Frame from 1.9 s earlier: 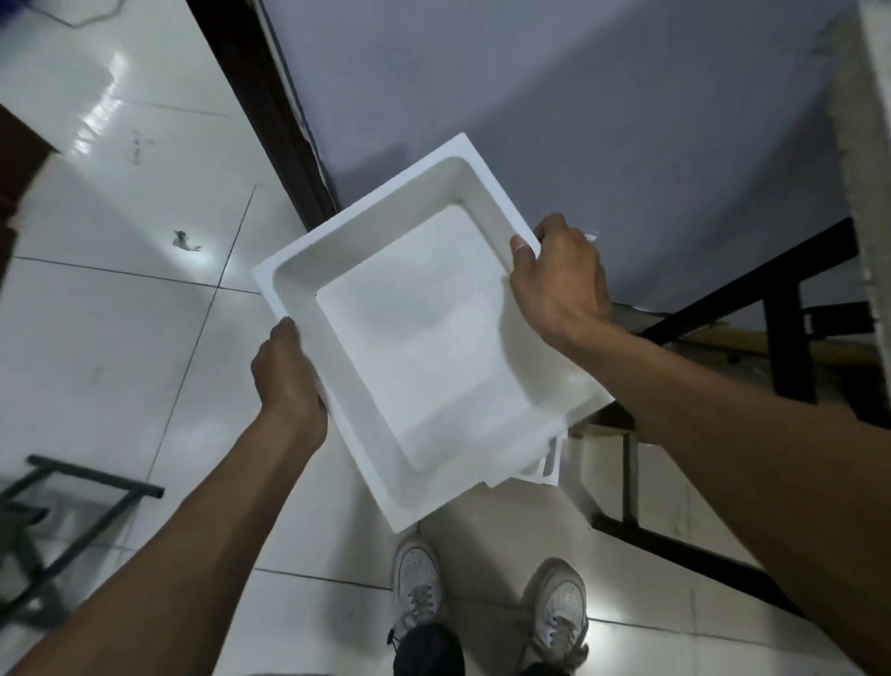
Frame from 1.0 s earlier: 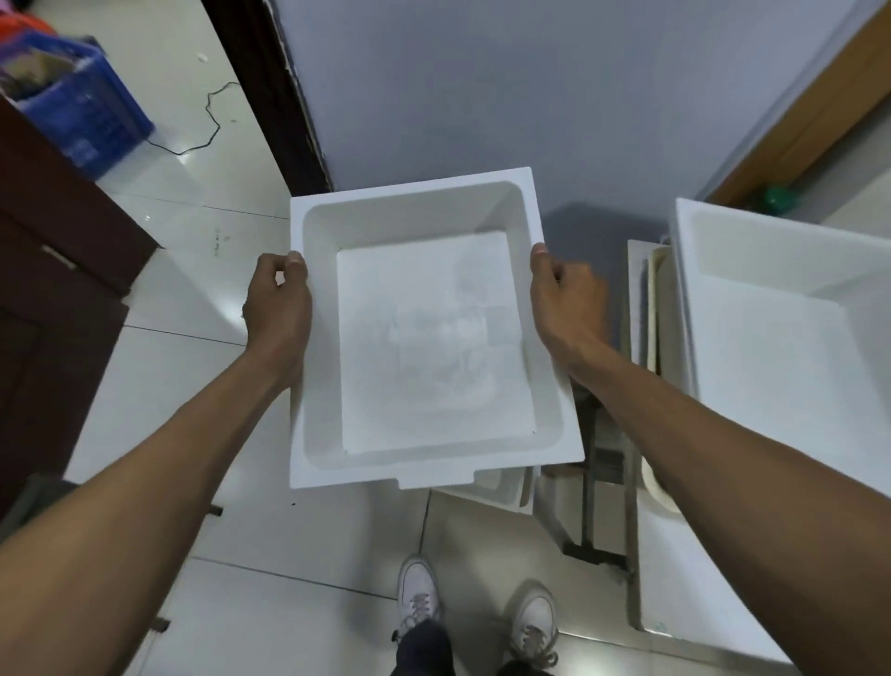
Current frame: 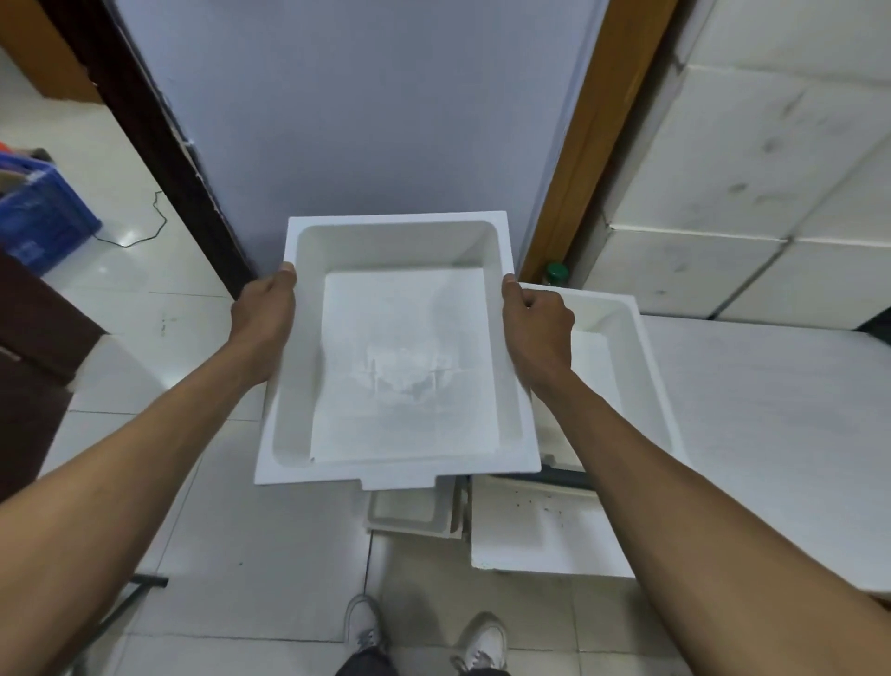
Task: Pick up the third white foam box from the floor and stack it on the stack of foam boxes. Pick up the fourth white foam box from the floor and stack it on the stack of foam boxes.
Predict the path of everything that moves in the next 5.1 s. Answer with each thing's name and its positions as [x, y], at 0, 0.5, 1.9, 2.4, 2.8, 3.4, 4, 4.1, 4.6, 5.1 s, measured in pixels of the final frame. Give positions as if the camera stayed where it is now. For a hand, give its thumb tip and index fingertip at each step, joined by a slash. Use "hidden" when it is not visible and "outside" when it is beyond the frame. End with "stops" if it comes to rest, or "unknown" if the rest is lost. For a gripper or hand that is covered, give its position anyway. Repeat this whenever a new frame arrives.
white foam box: [401, 348] [518, 335] [553, 378] [550, 385] [549, 387] [553, 383] [573, 377] stops
left hand: [286, 263]/[300, 285] [420, 238]/[425, 265] [480, 295]/[478, 321] [485, 298]/[473, 315] [484, 300]/[472, 320] [464, 303]/[460, 325] [367, 288]/[371, 308] [342, 292]/[348, 314] [292, 349]/[300, 367] [319, 395]/[322, 408]
right hand: [515, 273]/[517, 324] [655, 270]/[668, 319] [659, 322]/[657, 343] [651, 329]/[656, 338] [647, 332]/[652, 340] [655, 323]/[659, 328] [545, 286]/[549, 292] [517, 289]/[521, 294] [408, 327]/[416, 325] [393, 380]/[397, 381]

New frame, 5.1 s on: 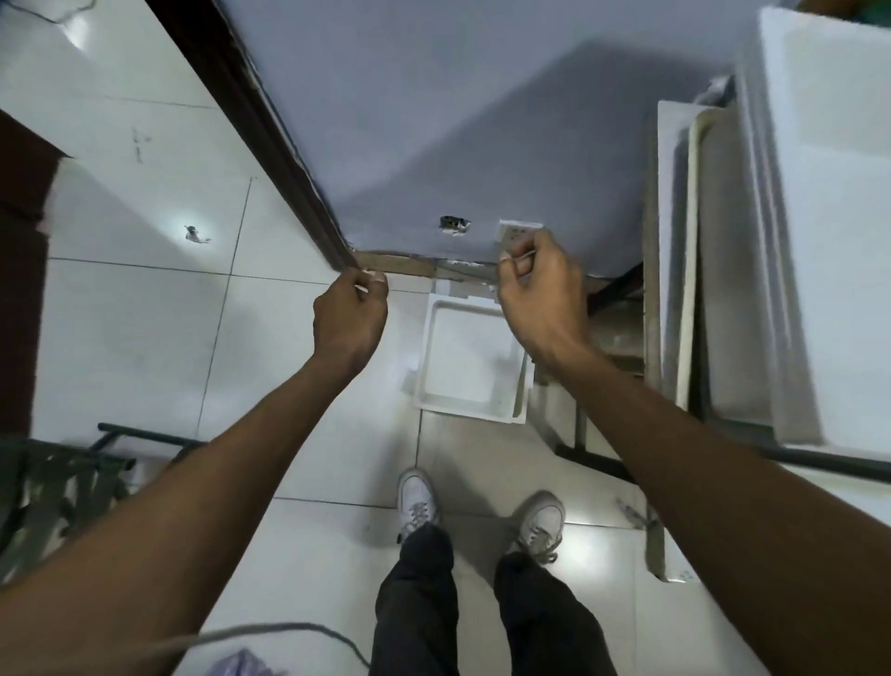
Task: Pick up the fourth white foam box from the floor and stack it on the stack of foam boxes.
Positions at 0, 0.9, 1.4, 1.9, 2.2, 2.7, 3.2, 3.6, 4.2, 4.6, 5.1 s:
white foam box: [471, 357] [471, 357] [471, 357] [462, 356] [459, 359] [437, 347] [391, 343] [333, 320] [190, 123] hidden hidden
left hand: [377, 271]/[380, 290] [417, 357]/[411, 362] [431, 358]/[420, 353] [430, 357]/[418, 351] [422, 353]/[412, 357] [400, 330]/[390, 338] [348, 328]/[355, 343] [293, 320]/[310, 337] [245, 290]/[275, 307] [119, 103]/[9, 206] unknown
right hand: [507, 252]/[513, 252] [481, 348]/[485, 349] [492, 355]/[499, 354] [507, 367]/[524, 360] [513, 368]/[523, 365] [504, 341]/[515, 340] [473, 318]/[485, 317] [454, 286]/[468, 284] [474, 212]/[489, 190] [560, 21]/outside outside

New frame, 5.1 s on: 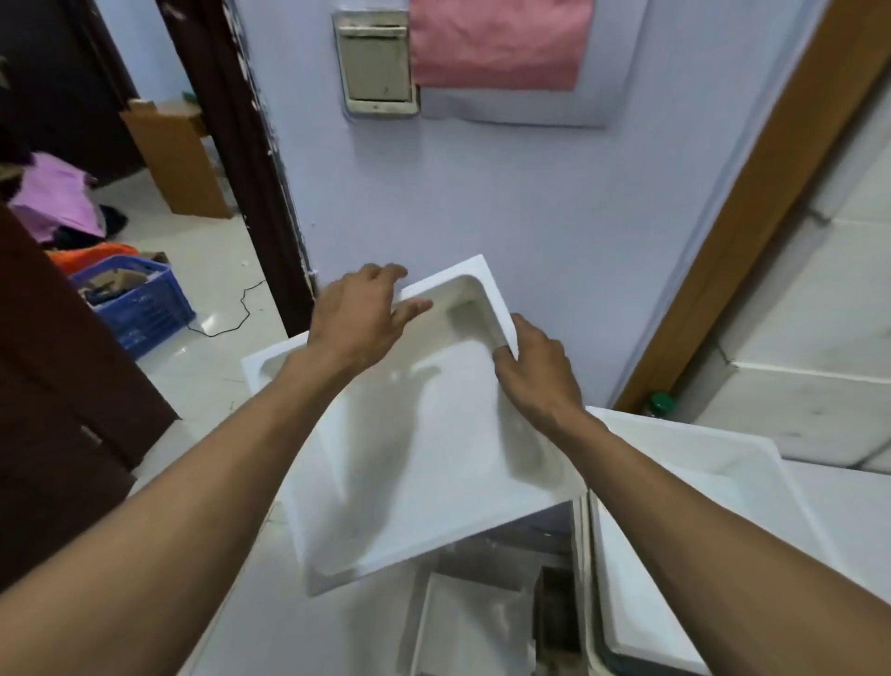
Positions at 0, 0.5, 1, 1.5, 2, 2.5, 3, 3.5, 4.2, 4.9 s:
white foam box: [415, 425] [470, 441] [512, 331] [647, 383] [729, 444] [692, 480] [677, 518] [666, 535] [658, 544] [665, 541]
left hand: [426, 295]/[400, 271] [424, 295]/[395, 312] [390, 236]/[375, 265] [520, 271]/[520, 313] [618, 353]/[617, 364] [614, 381]/[600, 407] [600, 421]/[599, 452] [609, 443]/[586, 453] [605, 448]/[585, 446] [592, 440]/[576, 448]
right hand: [506, 346]/[497, 327] [572, 322]/[582, 299] [662, 283]/[666, 331] [883, 322]/[851, 378] outside outside [857, 489]/[852, 513] [831, 510]/[831, 522] [818, 513]/[824, 511] [811, 488]/[822, 487]

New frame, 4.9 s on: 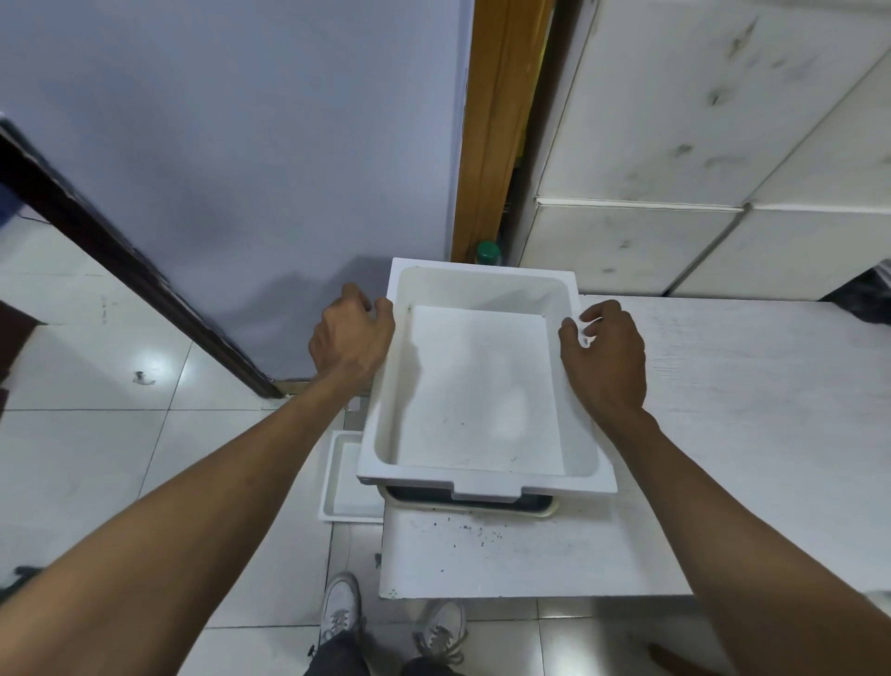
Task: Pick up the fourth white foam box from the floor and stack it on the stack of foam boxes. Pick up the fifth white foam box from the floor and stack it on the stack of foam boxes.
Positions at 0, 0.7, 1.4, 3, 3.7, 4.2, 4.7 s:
white foam box: [484, 382] [527, 370] stops
white foam box: [347, 481] [347, 481] [347, 481] [347, 481] [325, 487] [285, 486] [229, 477]
left hand: [375, 299]/[364, 309] [212, 306]/[217, 327] [228, 397]/[230, 406] [341, 496]/[345, 517] [341, 516]/[345, 519] [288, 481]/[289, 491] [226, 463]/[235, 467]
right hand: [568, 321]/[583, 320] [329, 281]/[352, 277] [275, 394]/[292, 387] [371, 448]/[380, 439] [385, 445]/[395, 433] [366, 444]/[379, 452] [338, 425]/[347, 437]

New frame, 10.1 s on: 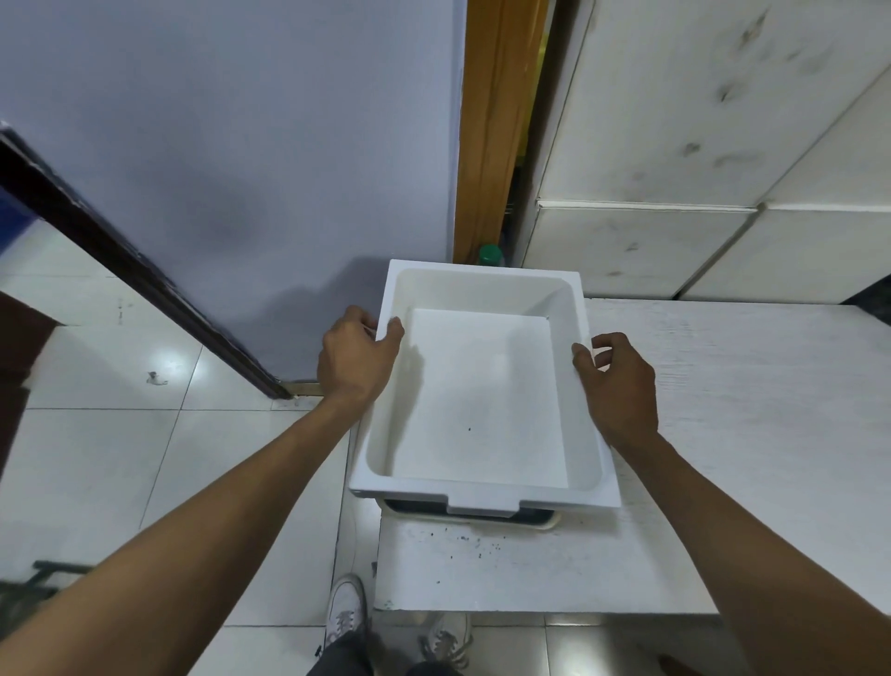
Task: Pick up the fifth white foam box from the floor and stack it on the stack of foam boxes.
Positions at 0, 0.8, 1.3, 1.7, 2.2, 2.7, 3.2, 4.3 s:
white foam box: [483, 387] [482, 388] [478, 390] [482, 393] [484, 389] [486, 385] [490, 370] [492, 369]
left hand: [393, 317]/[375, 332] [391, 336]/[377, 358] [393, 347]/[376, 356] [391, 362]/[365, 361] [391, 360]/[364, 371] [389, 367]/[372, 372] [392, 344]/[380, 352] [378, 344]/[372, 365]
right hand: [580, 342]/[591, 345] [580, 376]/[588, 404] [578, 382]/[591, 395] [587, 387]/[602, 392] [589, 383]/[616, 391] [586, 379]/[609, 390] [590, 366]/[609, 375] [603, 360]/[604, 353]

